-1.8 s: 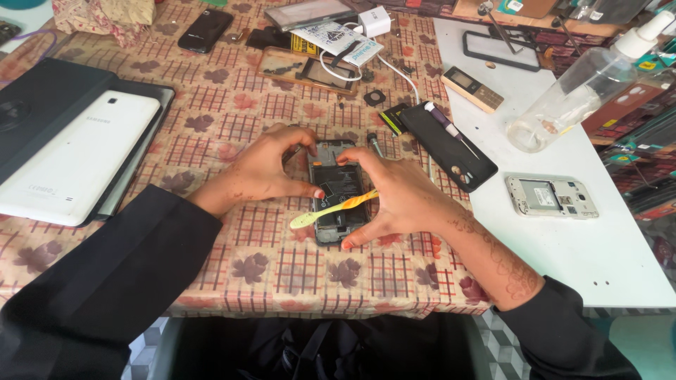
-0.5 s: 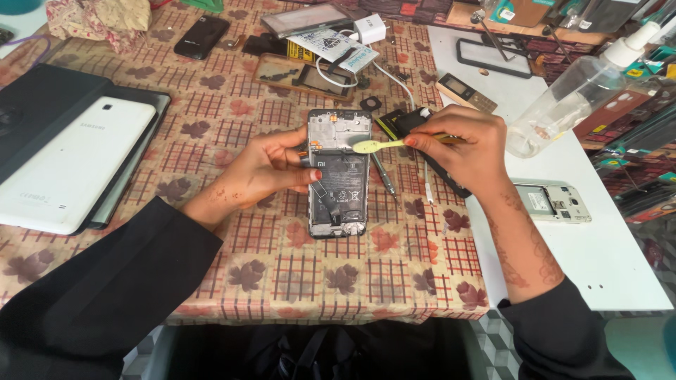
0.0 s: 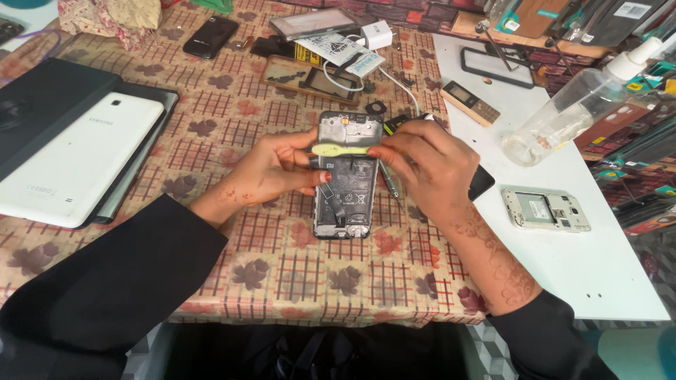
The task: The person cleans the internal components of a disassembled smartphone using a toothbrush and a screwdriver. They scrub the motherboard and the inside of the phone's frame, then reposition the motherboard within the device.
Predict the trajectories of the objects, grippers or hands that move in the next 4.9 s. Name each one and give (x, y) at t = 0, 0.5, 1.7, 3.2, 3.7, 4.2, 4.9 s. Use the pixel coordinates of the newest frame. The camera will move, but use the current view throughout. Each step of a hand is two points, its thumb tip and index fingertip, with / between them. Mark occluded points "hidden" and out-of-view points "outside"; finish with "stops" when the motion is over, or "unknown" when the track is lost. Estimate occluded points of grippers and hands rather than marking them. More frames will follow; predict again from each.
yellow-green toothbrush: (368, 151) (374, 140) (419, 123) (409, 125) (378, 150) (387, 139) (397, 136)
right hand: (372, 146)/(388, 139) (387, 142)/(392, 134) (423, 125)/(432, 116) (425, 125)/(422, 119) (405, 148)/(391, 141) (405, 139)/(402, 132) (417, 138)/(410, 131)

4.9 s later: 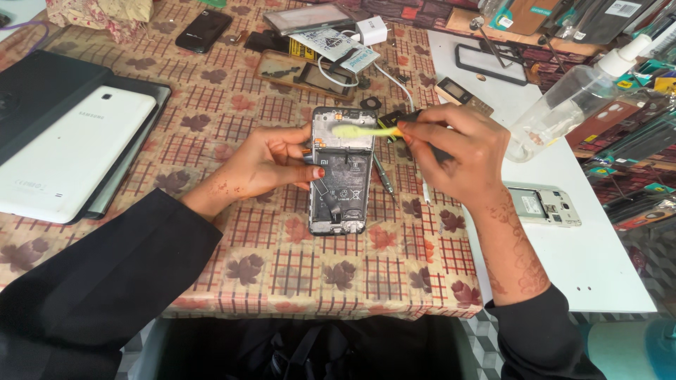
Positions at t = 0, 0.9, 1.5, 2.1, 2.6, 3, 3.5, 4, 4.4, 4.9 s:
yellow-green toothbrush: (393, 131) (418, 139) (399, 133) (393, 129) (404, 125) (414, 122) (414, 132) (414, 132) (361, 137) (372, 135)
right hand: (413, 133)/(406, 126) (434, 136)/(430, 125) (418, 133)/(413, 127) (419, 132)/(407, 125) (432, 125)/(418, 120) (439, 121)/(428, 114) (438, 130)/(427, 122) (435, 130)/(426, 121) (397, 139)/(378, 133) (413, 135)/(392, 126)

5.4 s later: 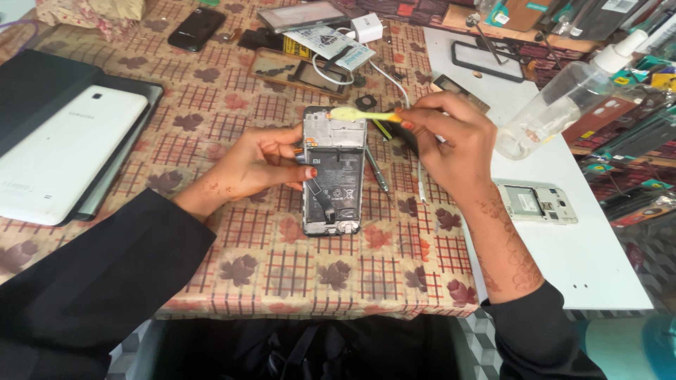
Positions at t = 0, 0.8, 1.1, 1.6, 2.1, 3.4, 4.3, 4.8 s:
opened smartphone frame with battery: (334, 171) (334, 172) (333, 172) (334, 171) (326, 177) (337, 209) stops
yellow-green toothbrush: (389, 116) (386, 122) (400, 116) (415, 118) (437, 140) (445, 151) stops
phone motherboard: hidden hidden hidden hidden hidden (281, 141) (318, 155) (329, 150)
left hand: (309, 174)/(324, 135) (309, 175)/(326, 138) (309, 175)/(326, 133) (309, 174)/(326, 136) (308, 171)/(312, 161) (277, 161)/(278, 128) (306, 160)/(305, 120) (300, 151)/(299, 113)
right hand: (413, 123)/(399, 111) (413, 128)/(399, 120) (429, 119)/(414, 111) (433, 120)/(429, 108) (444, 146)/(445, 141) (332, 203)/(336, 147) (337, 172)/(333, 150) (349, 163)/(342, 140)

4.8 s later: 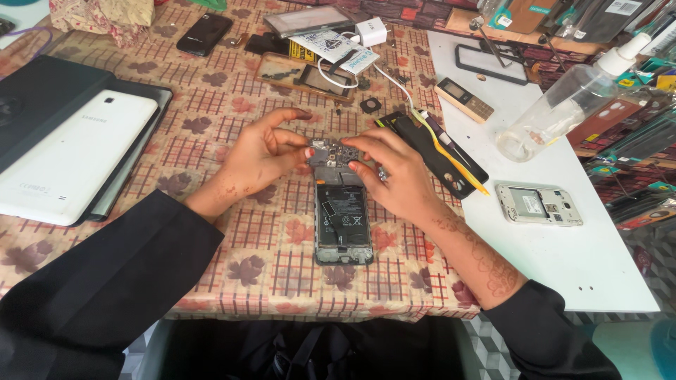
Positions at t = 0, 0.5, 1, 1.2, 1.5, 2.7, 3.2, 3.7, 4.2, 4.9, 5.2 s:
phone motherboard: (334, 154) (342, 156) (337, 165) (338, 166) (339, 171) (336, 173) (339, 165) (333, 169) stops
left hand: (306, 155)/(305, 118) (308, 168)/(319, 142) (314, 174)/(320, 158) (315, 176)/(319, 155) (312, 177)/(318, 157) (317, 225)/(327, 143) (303, 215)/(331, 133) (305, 189)/(319, 173) (302, 186)/(316, 171) stops
right hand: (354, 166)/(347, 144) (363, 165)/(355, 141) (356, 177)/(353, 151) (356, 178)/(353, 154) (359, 180)/(353, 158) (342, 243)/(339, 154) (346, 244)/(342, 149) (342, 228)/(341, 154) (340, 193)/(342, 183) (346, 177)/(337, 167) (343, 194)/(339, 179)

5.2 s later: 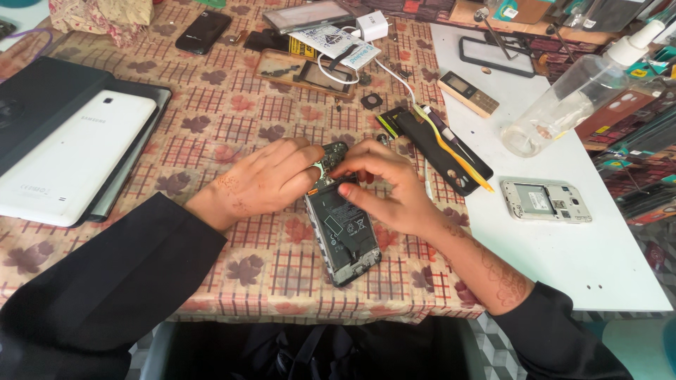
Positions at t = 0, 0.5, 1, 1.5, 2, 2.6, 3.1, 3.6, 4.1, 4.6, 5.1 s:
opened smartphone frame with battery: (341, 216) (342, 216) (343, 220) (335, 199) (332, 193) (348, 196) (351, 199) (349, 198) (354, 203) (356, 205) (359, 209)
phone motherboard: (331, 161) (333, 166) (334, 169) (327, 156) (318, 146) (322, 156) (324, 158) (323, 158) (331, 162) (333, 165) (337, 168)
left hand: (303, 182)/(311, 170) (303, 182)/(309, 173) (307, 185)/(306, 179) (300, 177)/(310, 174) (286, 168)/(301, 156) (301, 176)/(307, 166) (303, 180)/(309, 174) (301, 180)/(305, 173) (307, 190)/(316, 178) (315, 190)/(314, 185) (320, 194)/(318, 190)
right hand: (343, 192)/(339, 176) (350, 210)/(350, 201) (364, 224)/(359, 214) (362, 232)/(358, 226) (376, 148)/(383, 149) (342, 185)/(334, 167) (344, 214)/(338, 180) (352, 205)/(339, 177) (346, 202)/(341, 188) (347, 199)/(343, 190) (348, 208)/(347, 198)

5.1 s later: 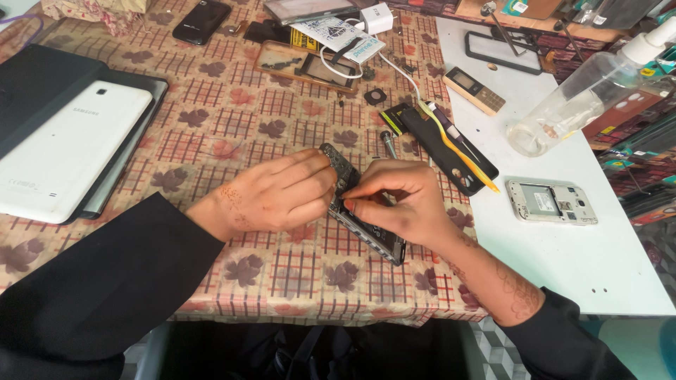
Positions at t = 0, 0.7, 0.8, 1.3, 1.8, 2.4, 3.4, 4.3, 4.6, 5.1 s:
left hand: (322, 194)/(319, 190) (312, 200)/(319, 189) (313, 200)/(319, 188) (313, 199)/(319, 186) (313, 195)/(318, 186) (312, 195)/(317, 185) (314, 192)/(317, 185) (320, 204)/(327, 189) (314, 211)/(329, 188) (316, 207)/(332, 194)
right hand: (350, 208)/(349, 198) (346, 209)/(345, 199) (347, 210)/(344, 199) (350, 207)/(343, 197) (347, 203)/(342, 195) (350, 203)/(341, 192) (350, 206)/(340, 193) (348, 227)/(342, 197) stops

